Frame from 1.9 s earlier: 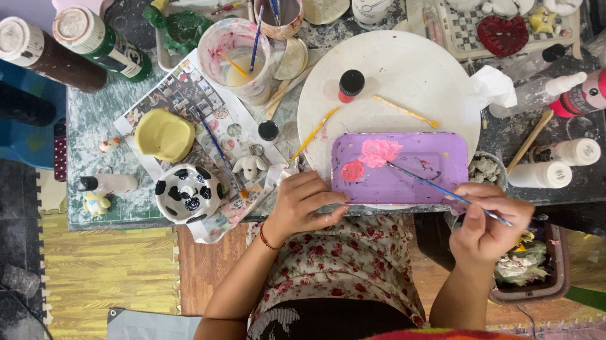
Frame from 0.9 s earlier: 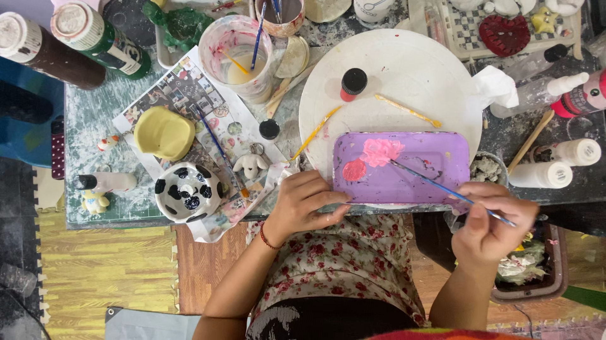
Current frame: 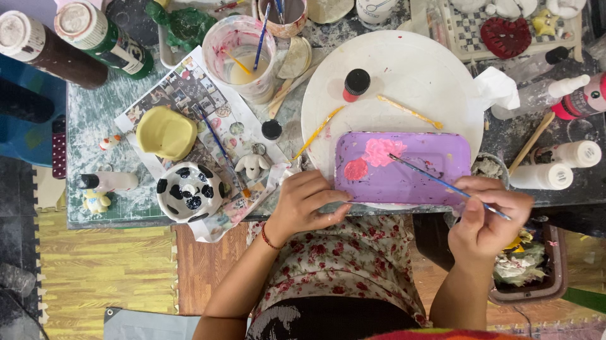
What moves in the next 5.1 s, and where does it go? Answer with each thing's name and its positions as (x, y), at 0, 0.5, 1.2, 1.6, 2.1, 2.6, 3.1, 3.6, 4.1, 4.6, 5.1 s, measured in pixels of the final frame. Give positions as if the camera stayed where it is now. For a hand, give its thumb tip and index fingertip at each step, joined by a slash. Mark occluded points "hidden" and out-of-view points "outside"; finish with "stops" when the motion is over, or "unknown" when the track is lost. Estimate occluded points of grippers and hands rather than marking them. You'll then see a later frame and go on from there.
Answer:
blue-handled paintbrush: (449, 186) (446, 183) (451, 182) (453, 180) (393, 71) (252, 61) (408, 57) (431, 188) (450, 193) (447, 191) (428, 206)
purple paint tray: (402, 168) (395, 170) (388, 169) (386, 168) (378, 171) (378, 171) (378, 171) (381, 171) (391, 173) (397, 171) (399, 171)
left hand: (348, 203)/(345, 197) (347, 198)/(332, 190) (341, 188)/(323, 183) (336, 185)/(322, 177) (280, 178)/(284, 162) (279, 176)/(281, 160) (327, 182)/(308, 138) (354, 204)/(324, 140) (352, 204)/(323, 141) (354, 207)/(325, 143) (354, 207)/(328, 144)
right hand: (473, 202)/(488, 198) (468, 195)/(484, 190) (474, 193)/(486, 191) (485, 186)/(492, 191) (449, 70)/(449, 77) (259, 52)/(264, 42) (462, 30)/(461, 45) (456, 196)/(461, 193) (475, 211)/(484, 205) (469, 210)/(474, 207) (449, 220)/(448, 214)

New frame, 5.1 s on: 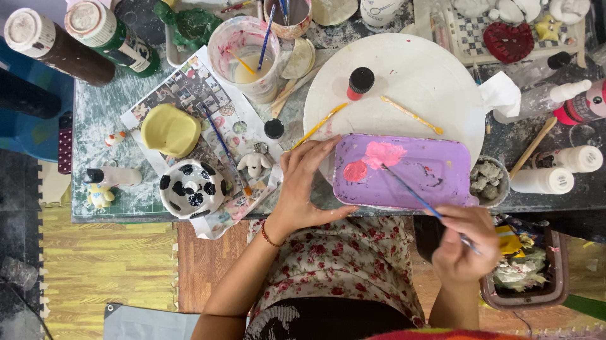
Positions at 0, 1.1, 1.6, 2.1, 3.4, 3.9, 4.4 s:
blue-handled paintbrush: (430, 208) (432, 203) (434, 209) (442, 199) (431, 190) (436, 198) (444, 203)
right hand: (450, 223)/(450, 217) (450, 218)/(456, 213) (447, 226)/(451, 215) (459, 204)/(460, 199) (449, 200)/(453, 202) (453, 202)/(450, 202) (457, 208)/(460, 207)

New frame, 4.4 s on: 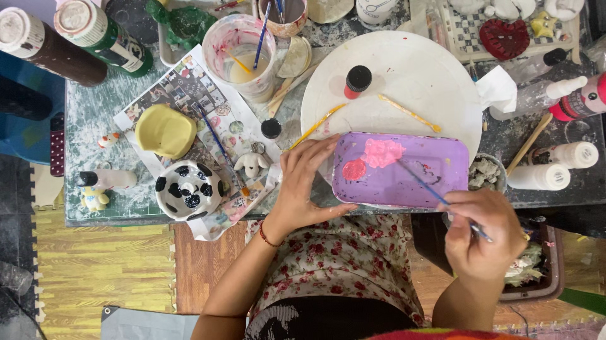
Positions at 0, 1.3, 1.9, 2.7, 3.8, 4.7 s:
blue-handled paintbrush: (442, 199) (433, 190) (427, 199) (440, 200) (430, 207) (438, 205)
right hand: (455, 204)/(458, 203) (449, 202)/(451, 197) (447, 211)/(449, 204) (457, 209)/(461, 205) (442, 224)/(447, 216) (448, 235)/(454, 213)

